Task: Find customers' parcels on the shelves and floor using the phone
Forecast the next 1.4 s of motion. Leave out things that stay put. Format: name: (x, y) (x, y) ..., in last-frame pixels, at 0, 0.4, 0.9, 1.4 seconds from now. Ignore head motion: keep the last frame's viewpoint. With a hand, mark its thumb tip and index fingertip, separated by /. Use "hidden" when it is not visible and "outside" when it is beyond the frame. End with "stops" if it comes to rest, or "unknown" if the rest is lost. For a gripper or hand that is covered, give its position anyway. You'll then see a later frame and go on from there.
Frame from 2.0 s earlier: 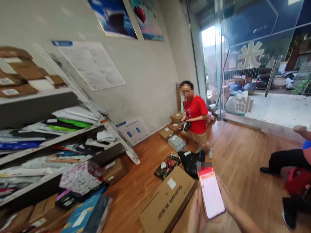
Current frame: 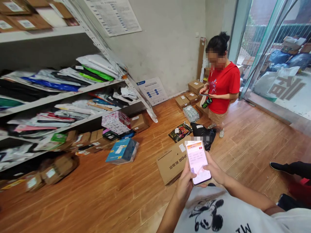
left hand: (197, 176)/(192, 154) (198, 185)/(192, 154) (194, 185)/(190, 155) (195, 185)/(190, 155)

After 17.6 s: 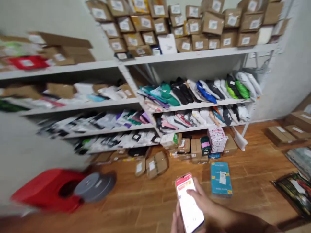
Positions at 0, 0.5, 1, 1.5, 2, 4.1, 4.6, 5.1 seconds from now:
smartphone: (190, 203) (186, 181) (208, 172) (203, 177) (199, 174) (201, 167) (200, 179) (198, 181)
right hand: (186, 191)/(187, 185) (184, 177)/(186, 170) (208, 170)/(208, 161) (202, 167)/(203, 162) (206, 196)/(200, 179) (203, 180)/(202, 168) (203, 188)/(202, 174) (202, 182)/(199, 180)

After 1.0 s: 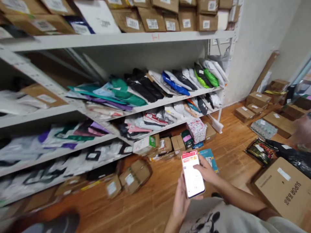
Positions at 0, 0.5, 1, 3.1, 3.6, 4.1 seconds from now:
smartphone: (193, 173) (189, 181) (184, 180) (185, 172) (186, 184) (184, 186)
left hand: (180, 183)/(180, 174) (179, 187)/(179, 176) (172, 185)/(177, 174) unknown
right hand: (192, 173)/(190, 163) (186, 172)/(185, 166) (195, 199)/(186, 186) (189, 186)/(185, 173) (191, 192)/(188, 178) (188, 186)/(186, 185)

